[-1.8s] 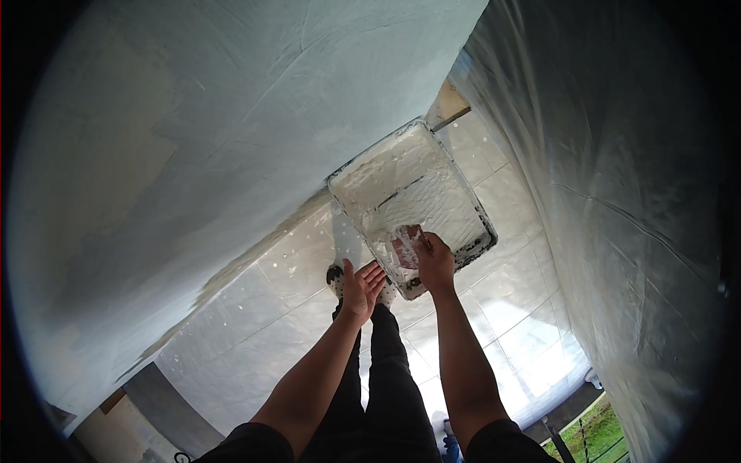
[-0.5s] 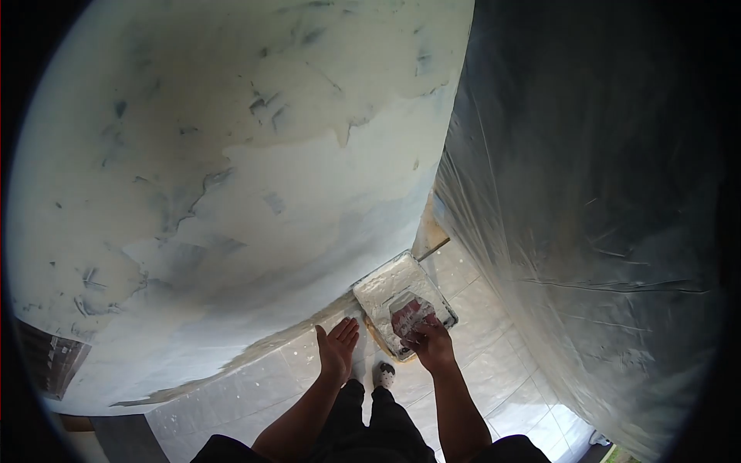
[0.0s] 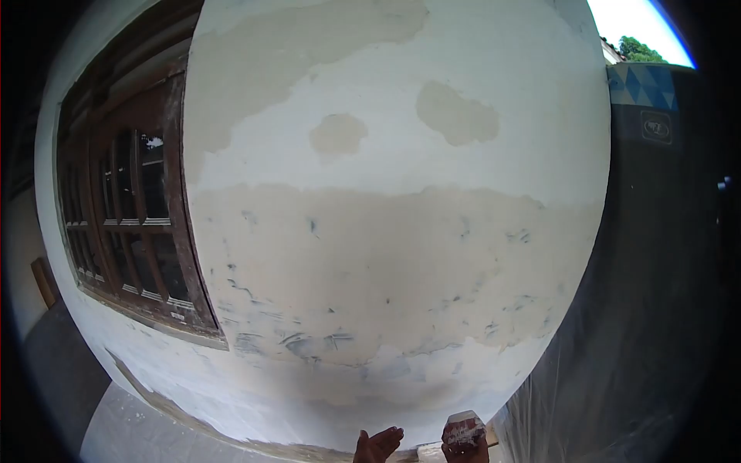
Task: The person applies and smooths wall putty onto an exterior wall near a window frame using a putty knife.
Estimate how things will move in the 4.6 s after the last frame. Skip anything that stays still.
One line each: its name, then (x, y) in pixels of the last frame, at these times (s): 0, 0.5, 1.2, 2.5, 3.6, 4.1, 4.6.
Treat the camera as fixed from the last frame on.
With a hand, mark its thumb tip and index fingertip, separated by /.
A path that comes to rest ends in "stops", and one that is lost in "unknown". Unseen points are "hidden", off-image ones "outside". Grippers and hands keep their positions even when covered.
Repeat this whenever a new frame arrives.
red plastic putty scraper: (463, 432) (349, 344) (224, 180) (240, 168) (234, 160) (231, 163) (224, 141)
left hand: (360, 428)/(393, 427) (149, 316)/(195, 277) (139, 206)/(172, 150) unknown
right hand: (485, 437)/(470, 434) (381, 362)/(365, 343) (227, 216)/(217, 180) (248, 201)/(234, 179) (242, 198)/(227, 173) (242, 198)/(228, 175) (226, 156)/(230, 142)

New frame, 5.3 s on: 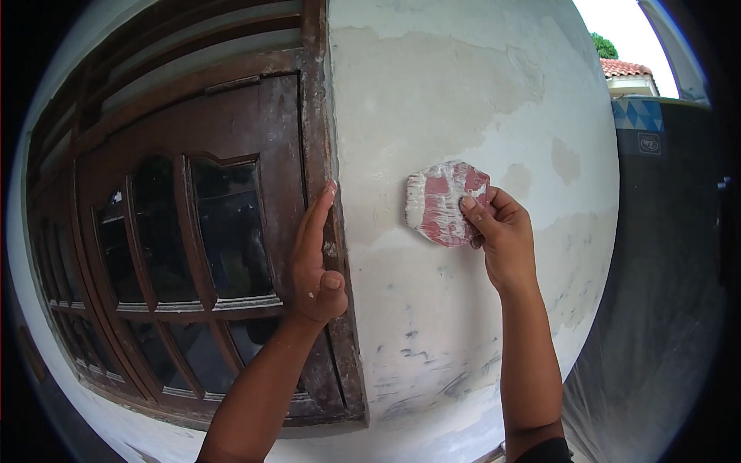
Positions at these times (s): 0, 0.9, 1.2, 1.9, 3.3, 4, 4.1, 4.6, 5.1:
red plastic putty scraper: (447, 204) (437, 206) (452, 210) (455, 197) (447, 197) (408, 196) (432, 202) (440, 208) (424, 206)
right hand: (463, 198)/(460, 199) (453, 202)/(454, 204) (466, 204)/(467, 206) (467, 190)/(469, 193) (458, 191)/(460, 191) (430, 195)/(434, 194) (445, 197)/(447, 197) (448, 205)/(451, 207) (449, 203)/(451, 202)

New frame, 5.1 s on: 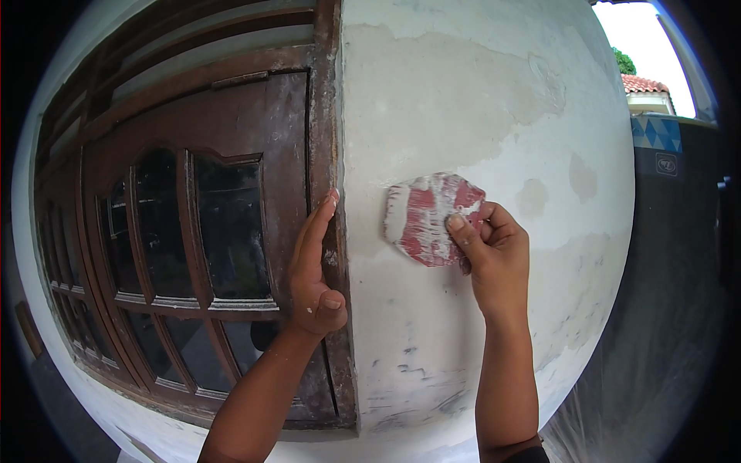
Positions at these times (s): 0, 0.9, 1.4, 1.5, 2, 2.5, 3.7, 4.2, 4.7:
red plastic putty scraper: (433, 219) (446, 205) (435, 202) (458, 213) (467, 211) (417, 205) (468, 215) (449, 207) (421, 207)
right hand: (459, 218)/(462, 216) (469, 202)/(472, 204) (452, 200)/(457, 201) (471, 206)/(473, 208) (480, 207)/(482, 212) (440, 202)/(446, 199) (483, 210)/(483, 208) (474, 205)/(475, 205) (441, 207)/(446, 204)

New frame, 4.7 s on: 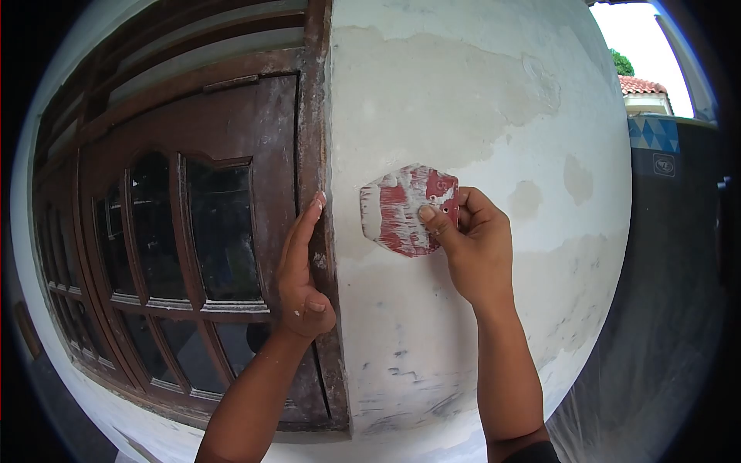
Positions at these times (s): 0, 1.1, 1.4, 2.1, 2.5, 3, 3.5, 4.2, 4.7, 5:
red plastic putty scraper: (409, 210) (456, 214) (445, 215) (422, 210) (420, 208) (423, 207) (427, 219) (489, 264) (498, 391) (519, 431)
right hand: (429, 209)/(434, 206) (470, 211)/(472, 214) (455, 210)/(459, 214) (445, 210)/(451, 218) (439, 208)/(447, 217) (447, 208)/(452, 220) (450, 219)/(456, 226) (505, 267)/(506, 263) (522, 388)/(509, 381) (534, 431)/(525, 427)

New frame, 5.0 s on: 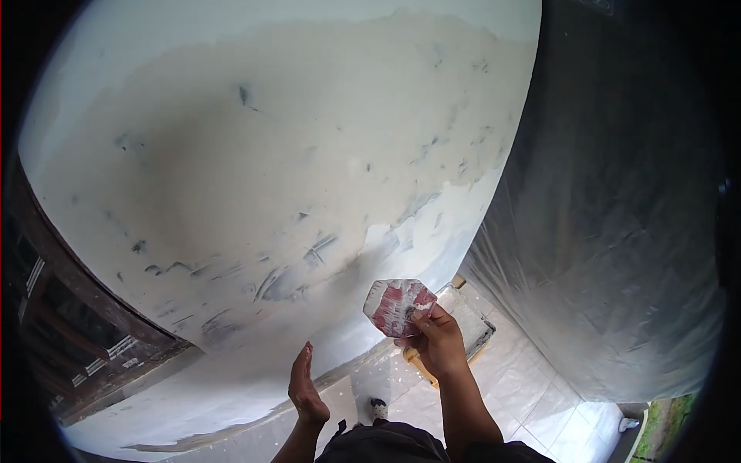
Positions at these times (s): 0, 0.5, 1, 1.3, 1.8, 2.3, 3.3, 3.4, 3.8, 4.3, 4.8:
red plastic putty scraper: (398, 308) (471, 349) (464, 331) (449, 335) (444, 337) (445, 333) (453, 337) (453, 338) (463, 342) (464, 341) (454, 341)
left hand: (305, 406)/(311, 353) (386, 371)/(381, 355) (425, 350)/(424, 352) (420, 345)/(427, 350) stops
right hand: (421, 309)/(407, 302) (474, 350)/(472, 349) (469, 331)/(470, 331) (454, 335)/(455, 335) (448, 336)/(449, 336) (448, 333)/(449, 334) (459, 333)/(459, 334) (458, 335)/(458, 336) (465, 341)/(464, 343) (467, 341)/(466, 342) (462, 337)/(461, 338)

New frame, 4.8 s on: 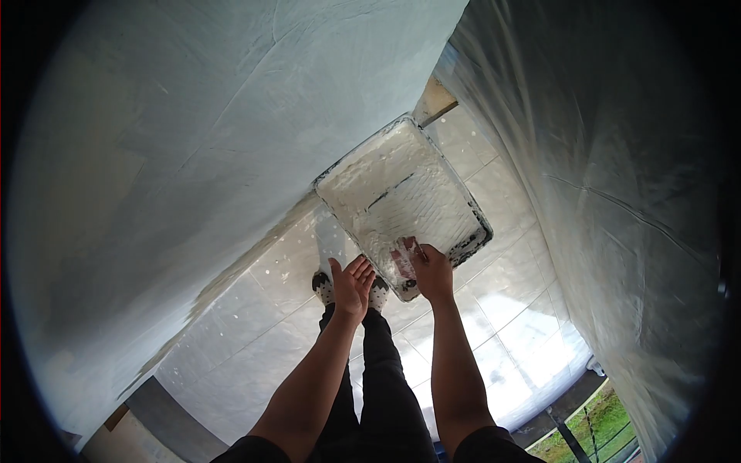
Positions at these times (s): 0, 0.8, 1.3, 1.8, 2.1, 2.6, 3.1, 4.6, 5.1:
red plastic putty scraper: (406, 256) (396, 260) (376, 275) (410, 279) (378, 280) (417, 288) (397, 265) (464, 407) hidden
left hand: (327, 258)/(364, 258) (325, 258)/(362, 256) (312, 260)/(364, 257) (310, 255)/(362, 256) (308, 248)/(361, 255) (311, 248)/(362, 255) (320, 261)/(368, 263) (185, 374)/(274, 326) unknown
right hand: (423, 252)/(423, 250) (407, 260)/(408, 253) (373, 292)/(370, 280) (404, 294)/(411, 290) (375, 292)/(379, 289) (427, 294)/(429, 292) (407, 259)/(411, 261) (515, 430)/(478, 343) unknown

